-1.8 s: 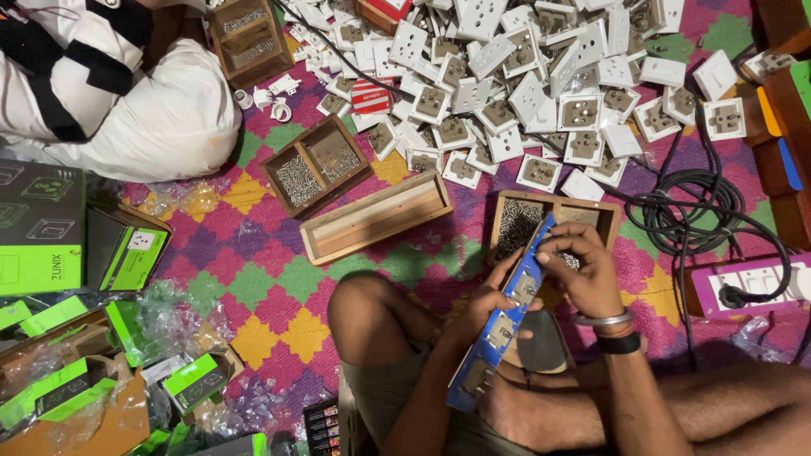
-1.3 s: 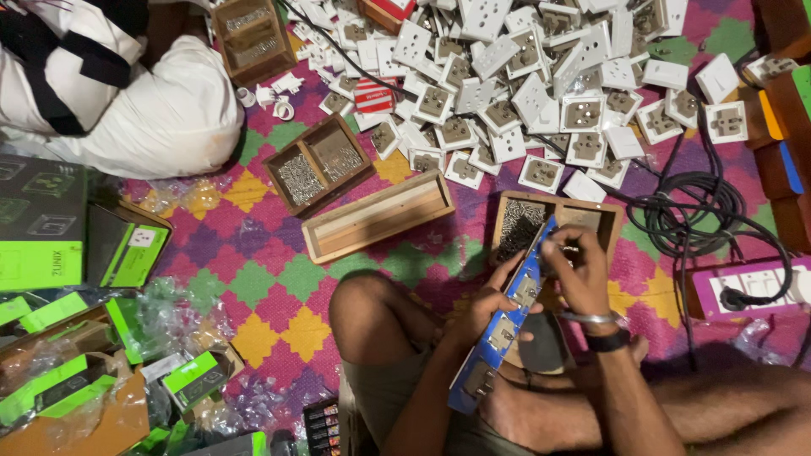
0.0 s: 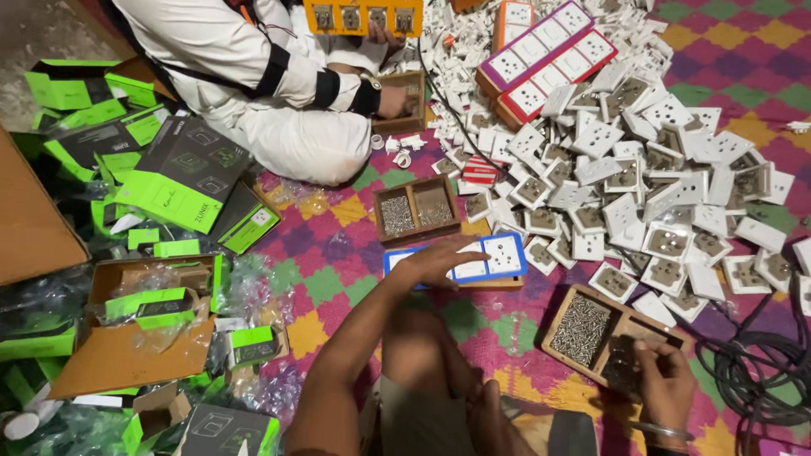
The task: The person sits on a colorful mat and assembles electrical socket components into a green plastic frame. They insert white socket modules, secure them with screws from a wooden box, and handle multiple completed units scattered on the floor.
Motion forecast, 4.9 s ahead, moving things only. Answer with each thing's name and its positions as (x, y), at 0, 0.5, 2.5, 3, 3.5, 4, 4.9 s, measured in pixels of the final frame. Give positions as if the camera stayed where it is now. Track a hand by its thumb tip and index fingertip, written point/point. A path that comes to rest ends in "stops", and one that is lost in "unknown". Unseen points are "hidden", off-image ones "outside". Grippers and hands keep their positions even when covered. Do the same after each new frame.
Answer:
blue faceplate with white sockets: (456, 260) (493, 251) (550, 53) stops
long wooden socket box base: (469, 281) (496, 272) (529, 84) stops
green four-slot plastic frame: hidden hidden hidden (609, 434) (455, 236) (572, 305) (566, 295)
long wooden socket box base: hidden hidden outside (546, 451) (452, 250) (449, 265) (449, 265)
left hand: (453, 295)/(487, 262) (489, 290)/(496, 222) (584, 292)/(582, 234) (509, 437)/(590, 372) (443, 270)/(460, 211) (548, 297)/(574, 262) (501, 263)/(532, 271)
right hand: (640, 350)/(641, 349) (564, 341)/(566, 327) outside outside (642, 367)/(666, 331) (674, 341)/(662, 325) (627, 210)/(623, 193)

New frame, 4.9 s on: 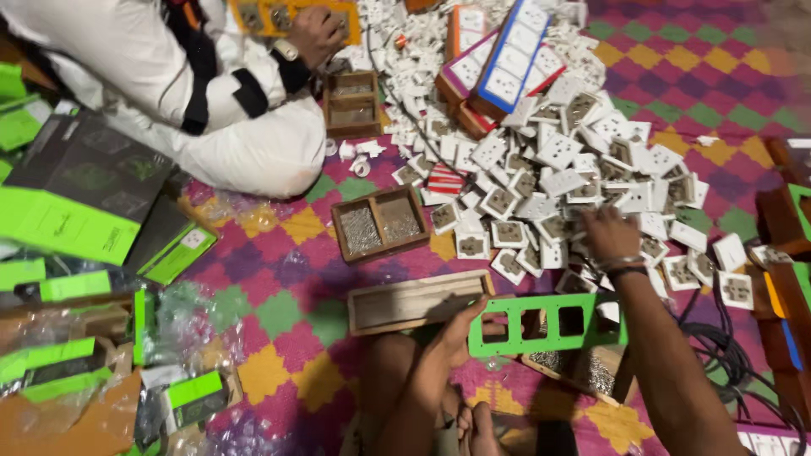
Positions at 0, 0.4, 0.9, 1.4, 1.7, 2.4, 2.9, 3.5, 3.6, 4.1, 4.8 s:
green four-slot plastic frame: (549, 323) (585, 302) (605, 321) (569, 273) (565, 276) (582, 294) (584, 280) (554, 279) (562, 271) (564, 276) (584, 287)
white socket module: hidden (539, 327) (553, 336) (514, 303) (511, 304) (526, 316) (520, 311) (505, 310) (509, 301) (517, 305) (529, 316)
left hand: (484, 293)/(511, 296) (516, 288)/(547, 291) (555, 332)/(560, 310) (505, 292)/(523, 285) (505, 290)/(522, 283) (523, 299)/(539, 288) (506, 290)/(532, 281) (496, 286)/(517, 281) (494, 287)/(514, 279) (504, 286)/(523, 276) (515, 297)/(535, 285)
right hand: (590, 228)/(585, 210) (556, 337)/(560, 324) (563, 342)/(577, 349) (543, 331)/(550, 322) (548, 333)/(554, 332) (548, 332)/(546, 339) (544, 324)/(552, 320) (545, 329)/(550, 328) (535, 339)/(545, 334) (539, 344)/(539, 339) (519, 338)/(531, 345)

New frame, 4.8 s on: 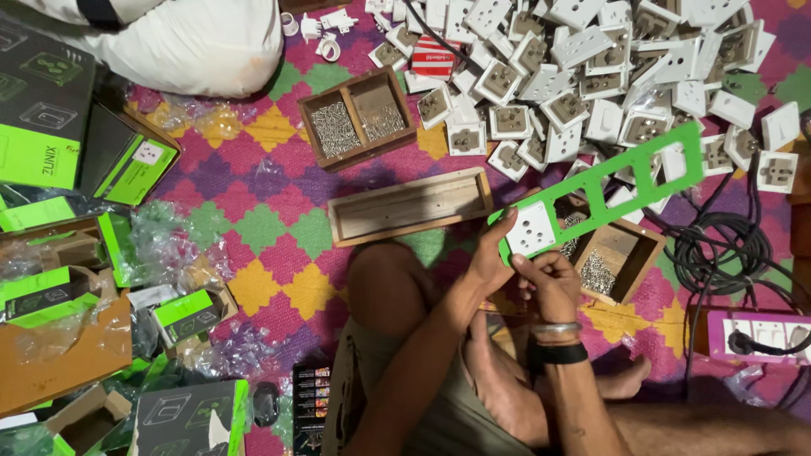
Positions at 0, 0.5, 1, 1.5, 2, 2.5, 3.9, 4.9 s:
green four-slot plastic frame: (597, 193) (564, 179) (586, 201) (596, 216) (578, 190) (582, 198) (659, 214) (643, 221)
white socket module: (530, 231) (508, 217) (524, 229) (530, 238) (513, 226) (518, 224) (561, 243) (570, 260)
left hand: (512, 211)/(537, 194) (485, 194)/(516, 185) (510, 210)/(537, 198) (523, 220)/(543, 205) (488, 200)/(524, 190) (489, 199)/(530, 190) (531, 221)/(527, 192) (570, 316)/(596, 253)
right hand: (518, 256)/(531, 262) (542, 248)/(548, 232) (568, 242)/(565, 231) (552, 220)/(568, 221) (573, 235)/(575, 244) (557, 254)/(564, 249) (643, 235)/(633, 233) (642, 230)/(630, 233)

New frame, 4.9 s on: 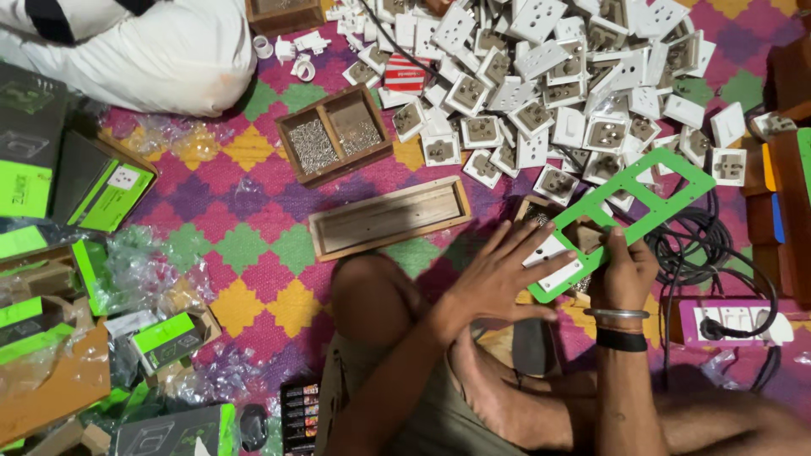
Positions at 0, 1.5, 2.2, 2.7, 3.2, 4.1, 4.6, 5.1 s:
green four-slot plastic frame: (617, 222) (578, 189) (571, 189) (573, 193) (580, 197) (586, 196) (576, 196) (571, 192)
white socket module: (553, 263) (528, 243) (526, 241) (528, 243) (532, 247) (536, 247) (529, 244) (526, 239)
left hand: (555, 317)/(575, 255) (519, 264)/(521, 232) (520, 263)/(521, 236) (523, 263)/(524, 232) (525, 264)/(530, 238) (532, 264)/(532, 228) (522, 262)/(529, 234) (521, 260)/(526, 232)
right hand: (617, 230)/(606, 234) (571, 278)/(579, 270) (577, 281)/(586, 264) (575, 271)/(579, 266) (565, 259)/(561, 253) (559, 254)/(556, 253) (557, 251)/(563, 246) (558, 268)/(557, 251)

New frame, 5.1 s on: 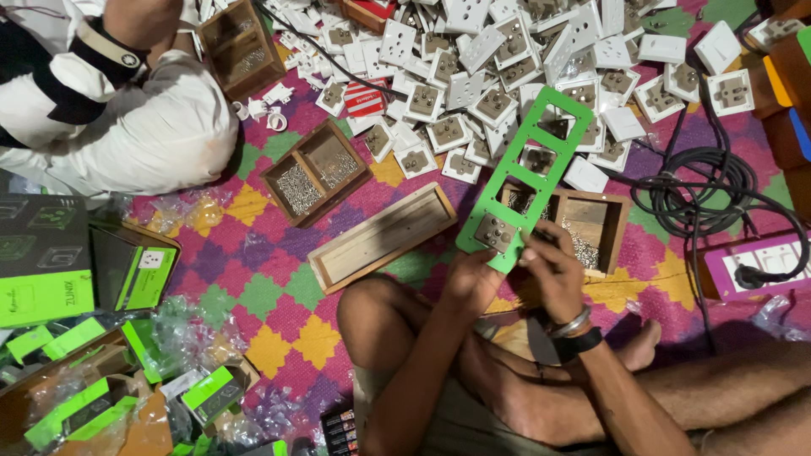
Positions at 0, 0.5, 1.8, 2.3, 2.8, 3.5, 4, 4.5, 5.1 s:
green four-slot plastic frame: (526, 179) (534, 184) (573, 213) (575, 208) stops
white socket module: (494, 233) (502, 241) (530, 263) stops
left hand: (493, 254)/(494, 226) (497, 260)/(497, 233) (520, 281)/(524, 235) (523, 285)/(529, 237) stops
right hand: (532, 255)/(529, 238) (565, 257)/(573, 250) (542, 242)/(543, 240) (550, 236)/(553, 237) (543, 241)/(546, 243) (541, 248)/(545, 244) (547, 247)/(549, 238) (550, 243)/(561, 242) (547, 242)/(550, 242)

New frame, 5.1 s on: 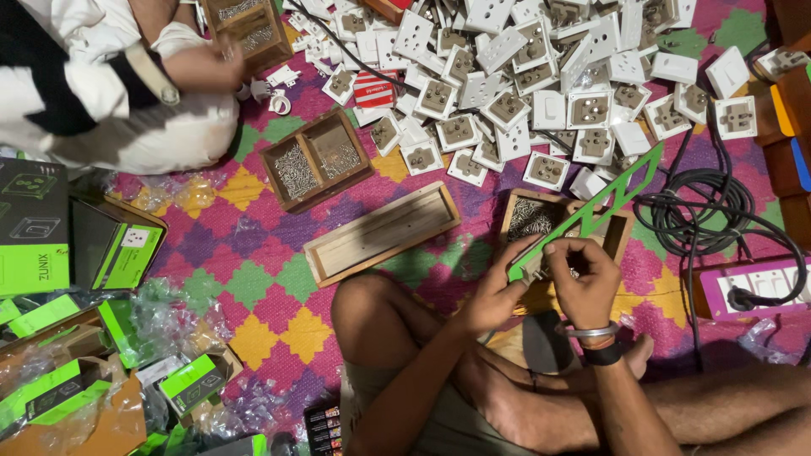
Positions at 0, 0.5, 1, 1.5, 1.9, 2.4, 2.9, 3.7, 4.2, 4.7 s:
green four-slot plastic frame: (587, 212) (588, 214) (587, 213) (527, 178) (517, 177) (524, 169) (519, 174) (505, 175) (496, 172) (498, 174)
white socket module: (536, 267) (539, 267) (531, 264) (499, 236) (496, 233) (504, 234) (500, 235) (488, 230) stops
left hand: (524, 285)/(539, 239) (526, 288)/(541, 240) (519, 281)/(526, 246) (495, 257)/(496, 234) (495, 254)/(496, 237) (505, 256)/(491, 218) (501, 254)/(498, 230) (492, 251)/(488, 231) (486, 249)/(484, 230) (485, 250)/(482, 230)
right hand: (554, 245)/(556, 245) (557, 243)/(570, 247) (588, 236)/(597, 238) (564, 271)/(575, 263) (568, 257)/(574, 252) (521, 258)/(516, 260) (517, 258)/(519, 257) (510, 273)/(509, 260) (558, 250)/(561, 244) (561, 267)/(569, 257)

